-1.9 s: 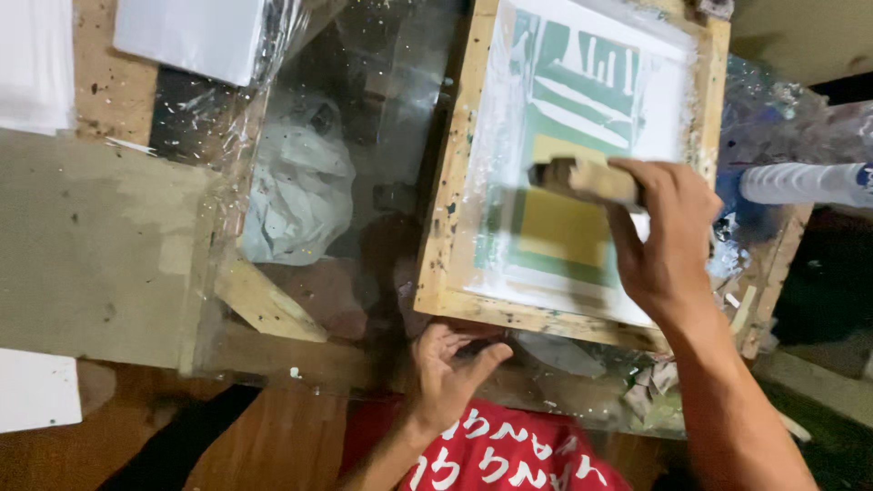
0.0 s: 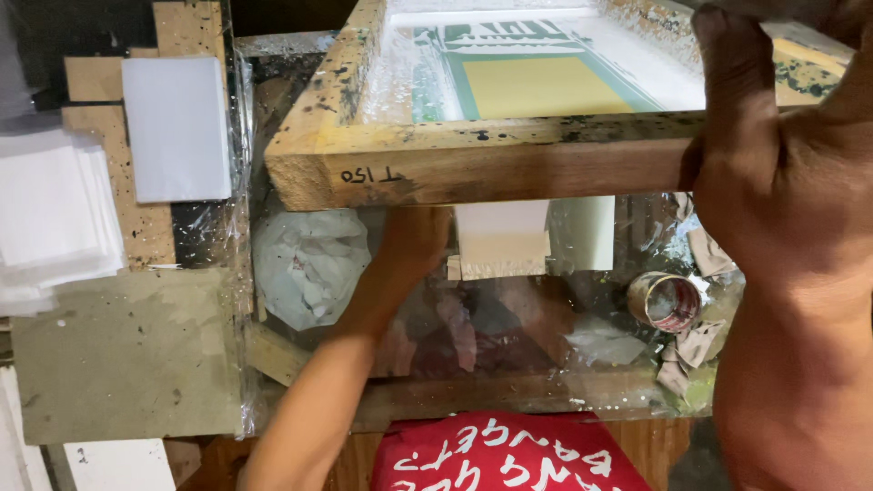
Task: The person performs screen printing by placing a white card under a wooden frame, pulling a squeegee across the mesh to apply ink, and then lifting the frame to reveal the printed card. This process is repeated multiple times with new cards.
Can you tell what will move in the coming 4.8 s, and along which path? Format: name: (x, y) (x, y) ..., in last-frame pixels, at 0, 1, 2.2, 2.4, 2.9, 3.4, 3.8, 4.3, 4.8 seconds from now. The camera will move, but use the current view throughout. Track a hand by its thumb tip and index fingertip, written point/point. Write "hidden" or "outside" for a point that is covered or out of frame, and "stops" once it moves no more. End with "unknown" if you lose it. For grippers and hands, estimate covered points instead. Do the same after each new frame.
wooden screen printing frame: hidden (520, 103) (504, 171) (501, 169) (497, 170) (501, 167) stops
wooden squeegee: hidden (705, 11) (486, 75) (480, 86) (506, 301) (484, 133) (498, 257) (488, 217) (493, 214)
white printed card: (501, 221) (229, 360) (229, 360) (229, 360) (229, 360) (229, 360) (229, 360) (229, 360) hidden
left hand: (440, 208)/(448, 198) (503, 295)/(486, 254) (481, 384)/(454, 348) (480, 381)/(454, 359) (478, 371)/(448, 359) (479, 365)/(449, 356) (471, 341)/(449, 348) (468, 336)/(456, 339) (479, 331)/(464, 344)

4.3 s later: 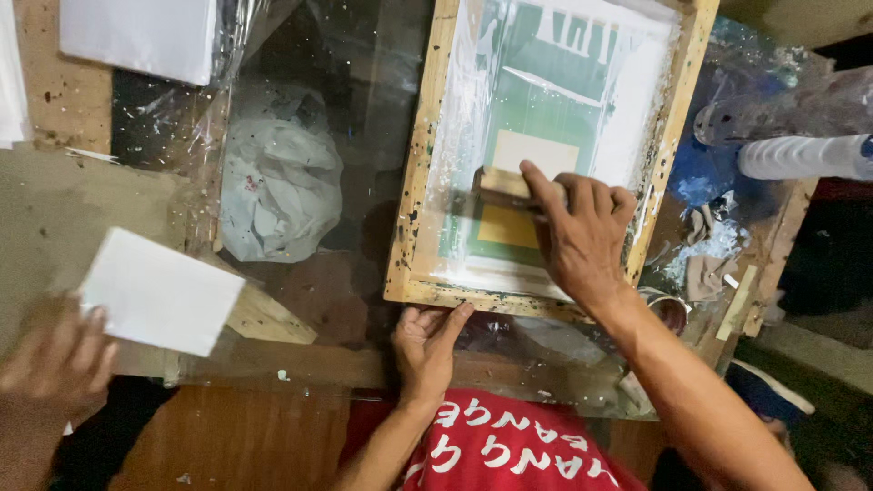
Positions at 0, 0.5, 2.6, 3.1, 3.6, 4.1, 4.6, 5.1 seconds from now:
wooden screen printing frame: (552, 134) (555, 135) hidden hidden (776, 67) (720, 135) (557, 134) (557, 144)
wooden squeegee: (525, 191) (534, 190) hidden hidden outside (854, 235) (611, 97) (565, 16)
white printed card: hidden hidden hidden hidden (511, 221) (280, 242) stops
left hand: (467, 313)/(451, 313) (479, 310)/(456, 319) (474, 142)/(458, 137) (488, 144)/(480, 155) (445, 160)/(453, 141) (194, 272)/(153, 273) (486, 344)/(455, 323) (487, 333)/(450, 315)

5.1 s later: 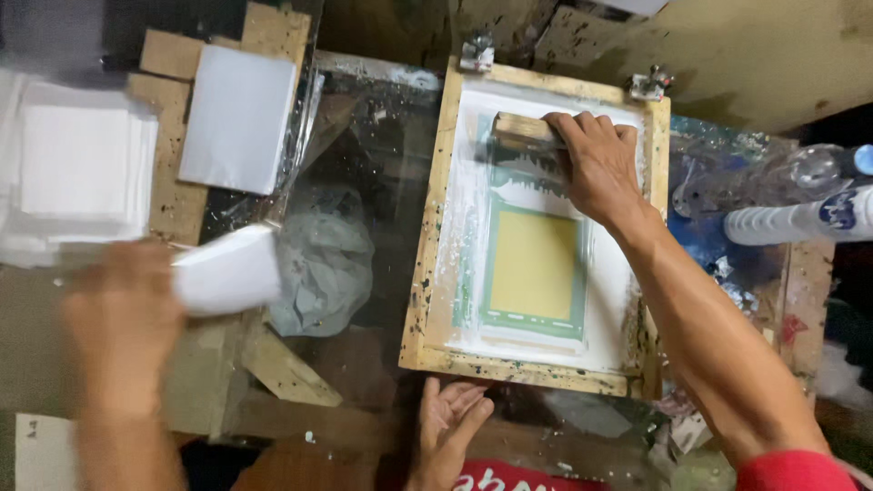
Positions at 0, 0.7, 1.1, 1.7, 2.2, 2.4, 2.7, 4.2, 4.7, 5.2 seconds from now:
wooden screen printing frame: (543, 225) (545, 222) (544, 220) (543, 218) (539, 220) (537, 216) (543, 217) (592, 198) (614, 135) (629, 160)
wooden squeegee: (537, 131) (528, 333) (541, 164) (522, 305) (527, 180) (524, 295) (525, 291) (727, 256) (795, 211) outside
left hand: (494, 394)/(462, 378) (495, 407)/(465, 390) (483, 394)/(460, 397) (476, 376)/(460, 390) (475, 377)/(467, 384) (477, 374)/(462, 389) (484, 375)/(474, 386) (509, 375)/(521, 358) (474, 214)/(472, 227) (449, 190)/(453, 196)
right hand: (563, 156)/(549, 134) (551, 352)/(537, 322) (565, 196)/(550, 160) (553, 324)/(528, 287) (544, 214)/(537, 173) (548, 320)/(530, 282) (546, 328)/(531, 282) (741, 309)/(743, 284) (832, 195)/(856, 134) (822, 168)/(802, 233)

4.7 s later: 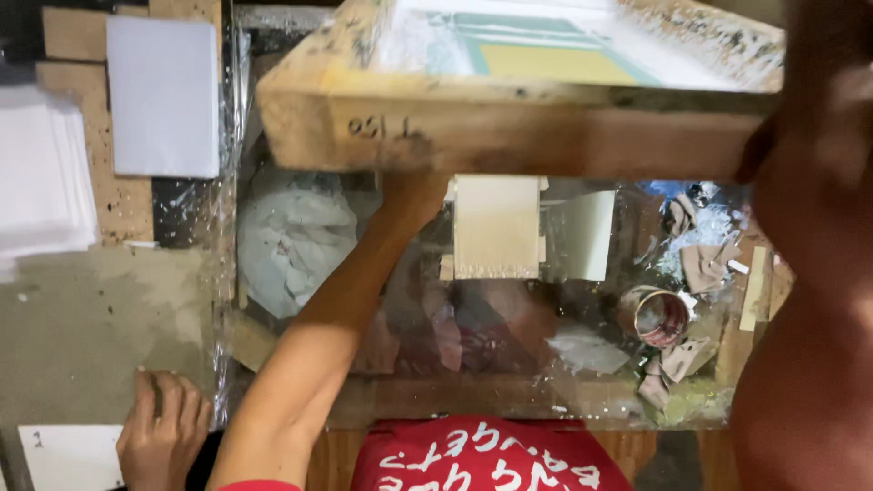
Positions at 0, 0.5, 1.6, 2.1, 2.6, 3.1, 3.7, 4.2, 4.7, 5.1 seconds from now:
wooden screen printing frame: (552, 61) (564, 86) (564, 94) (565, 96) (565, 98) (597, 137) (579, 137) (579, 130) (574, 145) (572, 150)
wooden squeegee: (748, 117) (840, 28) (805, 48) (772, 31) (744, 17) (726, 78) (720, 87) (723, 86) (709, 108) (701, 115)
white printed card: hidden hidden (473, 245) (250, 315) (249, 317) (249, 317) hidden hidden hidden hidden
left hand: (435, 174)/(435, 187) (410, 152)/(415, 157) (405, 223)/(413, 205) (154, 326)/(154, 318) (148, 336)/(173, 305) (481, 295)/(470, 261) (482, 289)/(470, 257) (437, 239)/(425, 252) (368, 218)/(356, 212) (355, 237)/(341, 232)
right hand: (794, 94)/(813, 15) (773, 62)/(757, 141) (747, 80)/(743, 170) unknown

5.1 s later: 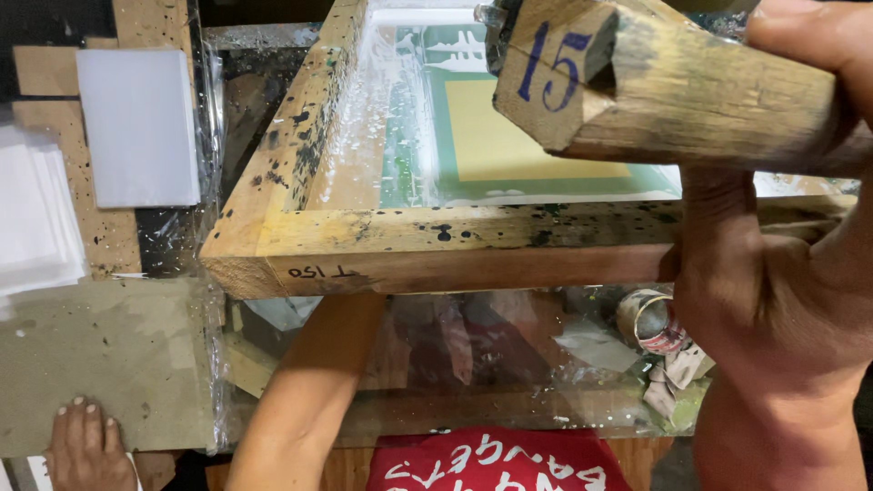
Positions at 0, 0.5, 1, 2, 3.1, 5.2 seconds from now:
wooden screen printing frame: (532, 136) (529, 132) (527, 131) (520, 126) (518, 126) (527, 119)
wooden squeegee: (668, 85) (671, 78) (677, 70) (685, 56) (679, 68) (672, 54)
clear plastic sheet: hidden hidden hidden (306, 311) (306, 311) (308, 289)
left hand: (348, 245)/(333, 241) (347, 198)/(359, 181) (276, 131)/(284, 112) (460, 318)/(462, 267) (468, 291)/(459, 274) (316, 344)/(283, 327)
right hand: (723, 137)/(727, 125) (722, 136)/(713, 141) (728, 129)/(712, 147) (712, 115)/(690, 182) (705, 141)/(714, 111) (711, 130)/(683, 179)

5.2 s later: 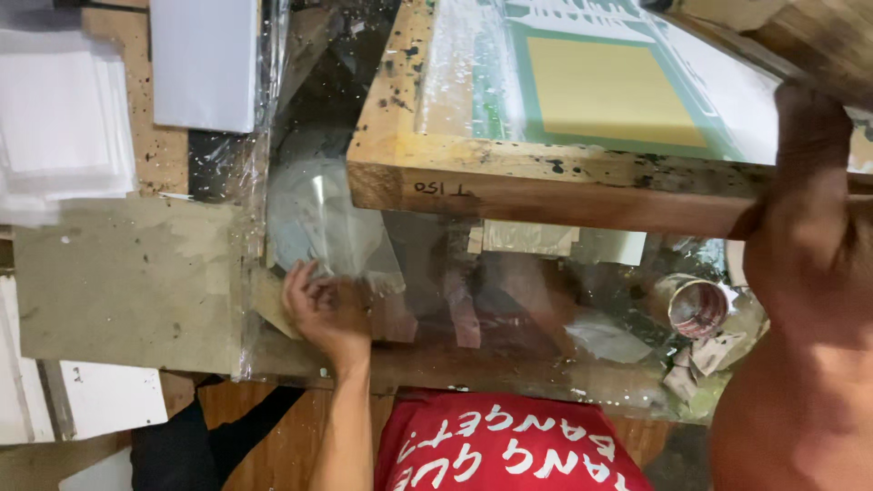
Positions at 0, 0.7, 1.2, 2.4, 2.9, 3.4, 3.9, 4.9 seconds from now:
wooden screen printing frame: (600, 93) (604, 88) (611, 84) (604, 84) (608, 100) (554, 136) (546, 152) (545, 137)
wooden squeegee: (771, 41) (806, 48) (802, 57) (825, 63) (765, 83) (576, 226) outside (528, 267)
clear plastic sheet: (344, 239) (498, 270) hidden hidden hidden hidden hidden hidden
left hand: (345, 293)/(316, 272) (461, 267)/(452, 256) (498, 228)/(487, 193) (518, 259)/(508, 238) (518, 278)/(499, 250) (487, 372)/(455, 331) (483, 349)/(454, 312) (488, 349)/(461, 331)
right hand: (796, 125)/(752, 172) (795, 99)/outside (791, 90)/outside (799, 79)/(864, 54) (789, 110)/(869, 59) (627, 256)/(605, 214) outside (549, 283)/(541, 251)

